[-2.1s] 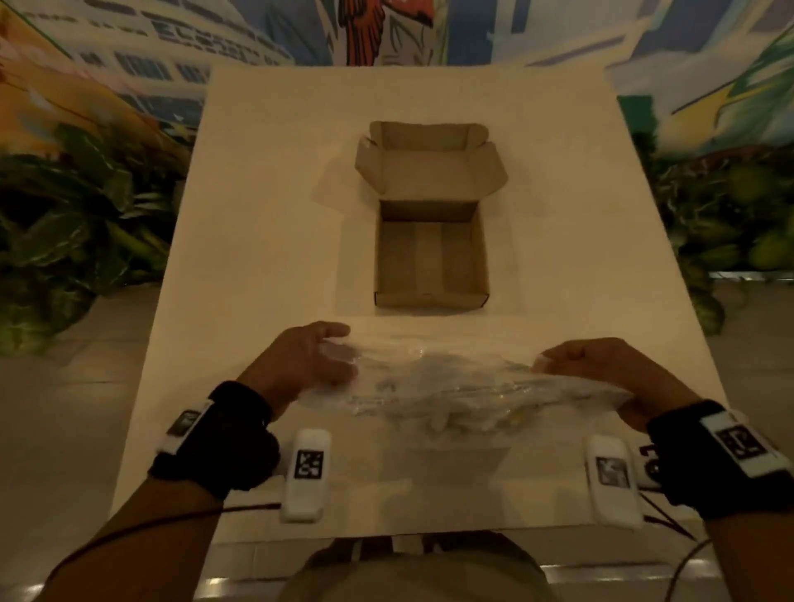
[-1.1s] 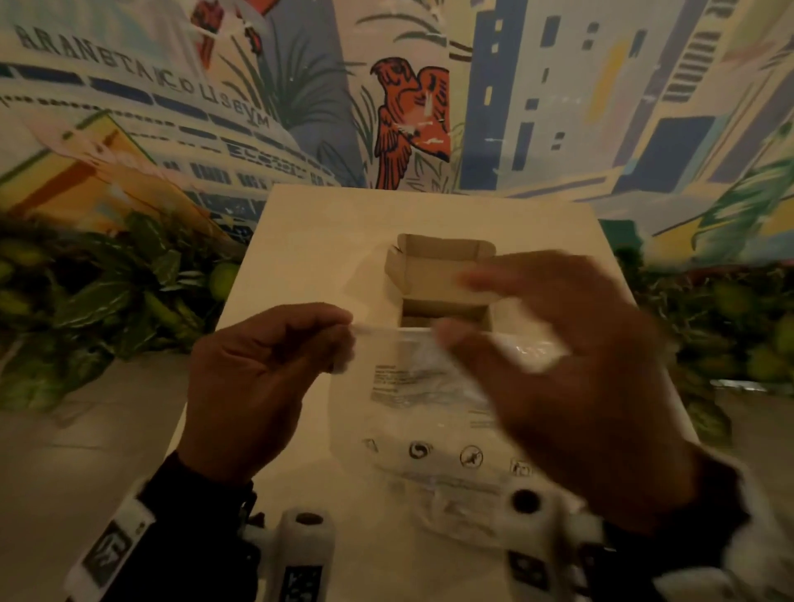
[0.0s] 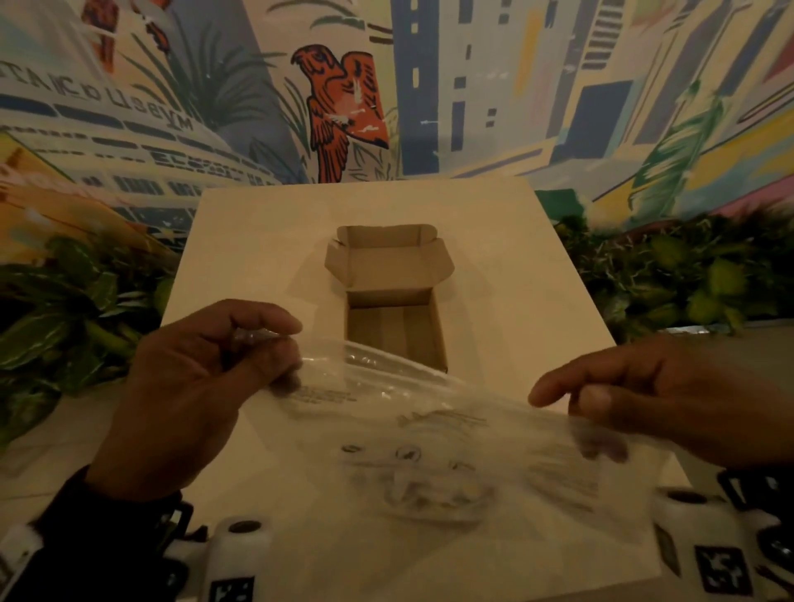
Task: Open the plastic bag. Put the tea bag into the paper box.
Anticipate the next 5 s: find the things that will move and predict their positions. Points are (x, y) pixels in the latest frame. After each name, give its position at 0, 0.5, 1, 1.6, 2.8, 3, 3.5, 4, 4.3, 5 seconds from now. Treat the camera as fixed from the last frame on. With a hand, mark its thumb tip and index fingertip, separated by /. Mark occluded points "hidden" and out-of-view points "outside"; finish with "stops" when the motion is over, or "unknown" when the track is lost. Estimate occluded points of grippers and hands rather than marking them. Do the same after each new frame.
clear plastic bag: (447, 441) (421, 447) (416, 455) (415, 434) (397, 459) (410, 467) (412, 472) (400, 462) (400, 447) (387, 444)
left hand: (291, 370)/(301, 329) (328, 370)/(268, 409) (329, 398)/(313, 417) (357, 439)/(350, 447) (313, 423)/(340, 417) (357, 482)/(373, 437) (338, 447)/(364, 439) (348, 486)/(355, 438) (380, 455)/(364, 421) (335, 446)/(342, 435)
right hand: (604, 403)/(534, 399) (514, 361)/(501, 363) (494, 440)/(462, 332) (524, 418)/(530, 382) (452, 463)/(443, 464) (487, 422)/(461, 425) (484, 413)/(499, 401) (421, 493)/(418, 403) (411, 516)/(398, 402) (430, 450)/(413, 417)

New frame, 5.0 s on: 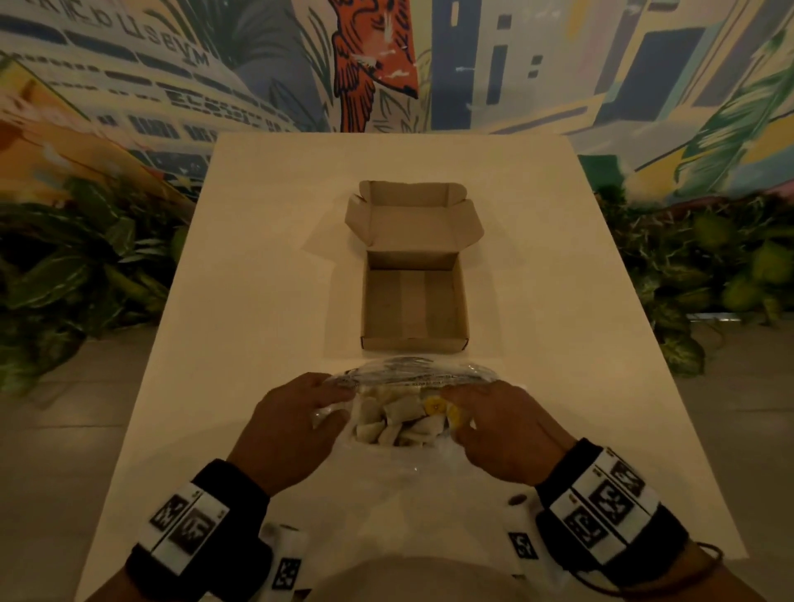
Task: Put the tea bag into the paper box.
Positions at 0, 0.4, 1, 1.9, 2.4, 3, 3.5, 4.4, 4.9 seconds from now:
clear plastic bag: (403, 412) (398, 411) (381, 415) (393, 416) (412, 420) (403, 407) (393, 408) (391, 407) (409, 413)
pair of white tea bags: hidden hidden hidden (400, 399) (389, 293) (376, 305) stops
pair of white tea bags: hidden hidden hidden hidden hidden hidden hidden (390, 426) (410, 321)
left hand: (349, 410)/(357, 399) (352, 436)/(361, 386) (352, 435)/(356, 389) (364, 443)/(359, 373) (366, 442)/(359, 381) (362, 424)/(366, 369) (354, 426)/(360, 376) (347, 428)/(354, 378) (359, 443)/(353, 364)
right hand: (448, 421)/(432, 387) (409, 409)/(406, 406) (395, 425)/(387, 423) (418, 396)/(411, 398) (411, 281)/(408, 285) (424, 439)/(405, 403) (411, 404)/(392, 376) (398, 430)/(410, 430) (425, 314)/(433, 321)

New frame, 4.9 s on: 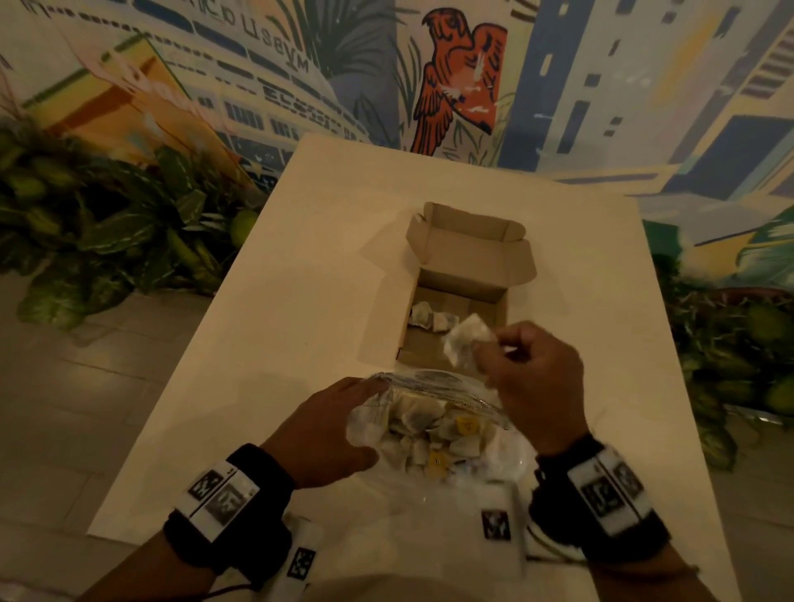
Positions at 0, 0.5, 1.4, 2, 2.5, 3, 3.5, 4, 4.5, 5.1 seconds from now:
clear plastic bag: (437, 432) (418, 429) (420, 427) (424, 428) (437, 438) (426, 429) (433, 425) (426, 428) (424, 425) (434, 437)
pair of white tea bags: (468, 343) (481, 323) stops
small bunch of white tea bags: hidden hidden (430, 418) (454, 406) (485, 297) (450, 336) stops
tangled bunch of yellow-tagged tea bags: hidden hidden hidden hidden hidden hidden hidden hidden (431, 427) (455, 396)
left hand: (383, 448)/(392, 372) (386, 458)/(389, 365) (386, 457)/(391, 364) (386, 451)/(390, 362) (383, 460)/(390, 366) (391, 461)/(394, 362) (397, 462)/(403, 362) (397, 465)/(401, 366) (392, 465)/(396, 365) (390, 456)/(393, 361)
right hand: (475, 339)/(482, 348) (421, 427)/(417, 428) (423, 430)/(424, 386) (448, 419)/(446, 411) (472, 292)/(478, 289) (450, 447)/(439, 430) (445, 440)/(439, 434) (442, 430)/(430, 423) (422, 424)/(421, 419) (458, 385)/(451, 386)

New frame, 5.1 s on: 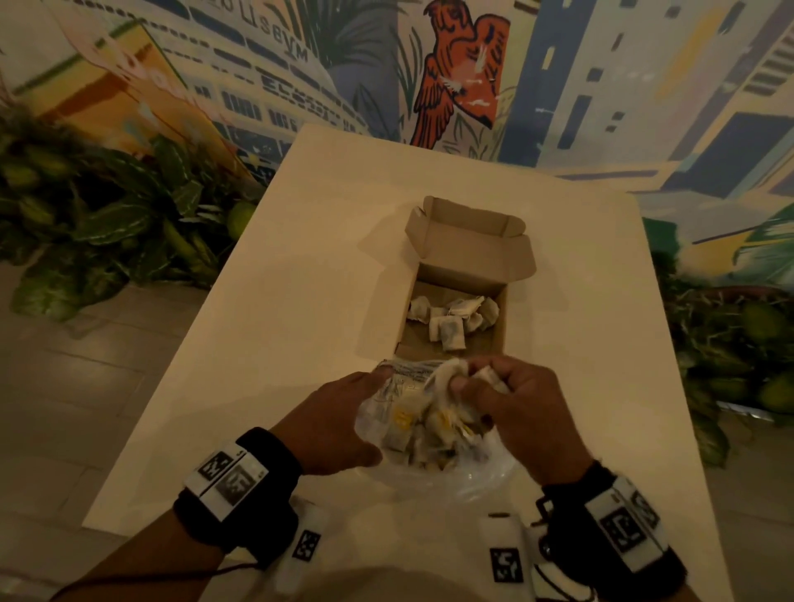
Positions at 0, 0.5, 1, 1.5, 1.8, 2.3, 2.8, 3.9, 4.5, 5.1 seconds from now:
clear plastic bag: (432, 432) (442, 432) (443, 431) (442, 431) (434, 427) (432, 413) (431, 422) (441, 425) (441, 419) (434, 419)
tangled bunch of yellow-tagged tea bags: (454, 391) (483, 304) (498, 288) (457, 293) (454, 300) stops
yellow-tagged tea bag: hidden hidden hidden hidden hidden hidden (431, 396) (479, 319) stops
right hand: (457, 380)/(450, 381) (517, 273)/(502, 271) (542, 225)/(538, 221) (469, 282)/(472, 286) (492, 292)/(497, 282) (430, 411)/(429, 390) (423, 399)/(432, 412) (484, 302)/(483, 304) (456, 423)/(459, 412) (430, 448)/(433, 455)

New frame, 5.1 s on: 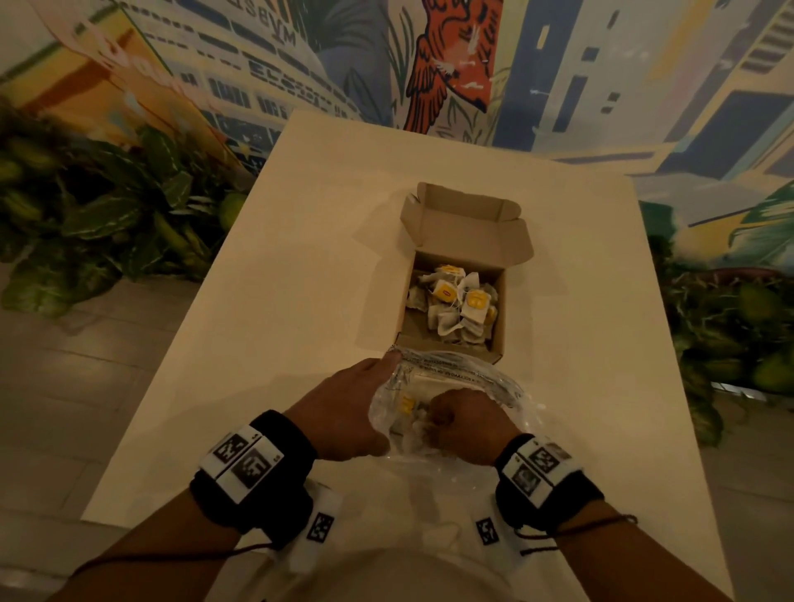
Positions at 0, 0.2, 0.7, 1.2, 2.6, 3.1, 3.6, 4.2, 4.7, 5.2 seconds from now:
clear plastic bag: (432, 405) (430, 403) (424, 411) (425, 410) (430, 417) (438, 411) (433, 404) (424, 413) (442, 413) (442, 420)
green-tagged tea bag bunch: hidden (423, 416) (430, 399) (437, 399) (433, 326) stops
yellow-tagged tea bag bunch: hidden hidden hidden hidden hidden hidden hidden (432, 407) (457, 374) (465, 307)
left hand: (395, 443)/(397, 342) (393, 443)/(395, 342) (389, 440)/(390, 341) (386, 441)/(386, 342) (382, 449)/(380, 347) (399, 444)/(403, 343) (399, 447)/(399, 347) (395, 445)/(395, 344) (392, 443)/(389, 345) (390, 451)/(387, 348)
right hand: (428, 433)/(431, 441) (427, 421)/(429, 426) (442, 392)/(443, 397) (450, 394)/(454, 396) (459, 302)/(463, 289) (448, 411)/(446, 406) (434, 436)/(431, 428) (447, 403)/(445, 402) (466, 359)/(471, 355) (459, 293)/(467, 293)

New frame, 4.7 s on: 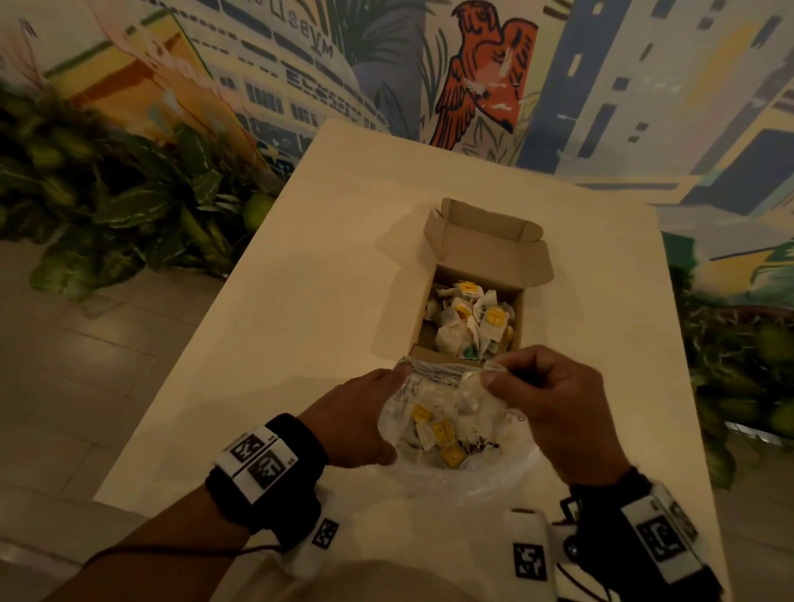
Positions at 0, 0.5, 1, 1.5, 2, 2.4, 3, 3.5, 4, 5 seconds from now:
clear plastic bag: (454, 428) (454, 436) (442, 423) (445, 430) (437, 434) (450, 429) (446, 425) (445, 428) (446, 423) (449, 433)
yellow-tagged tea bag bunch: (474, 391) (483, 324) (484, 349) stops
right hand: (485, 377)/(490, 373) (479, 310)/(486, 311) (462, 432)/(463, 426) (468, 432)/(476, 443) (460, 446)/(442, 420) (484, 451)/(472, 419) (484, 428)/(472, 406) (479, 442)/(471, 410) (440, 442)/(440, 441) (494, 303)/(489, 296)

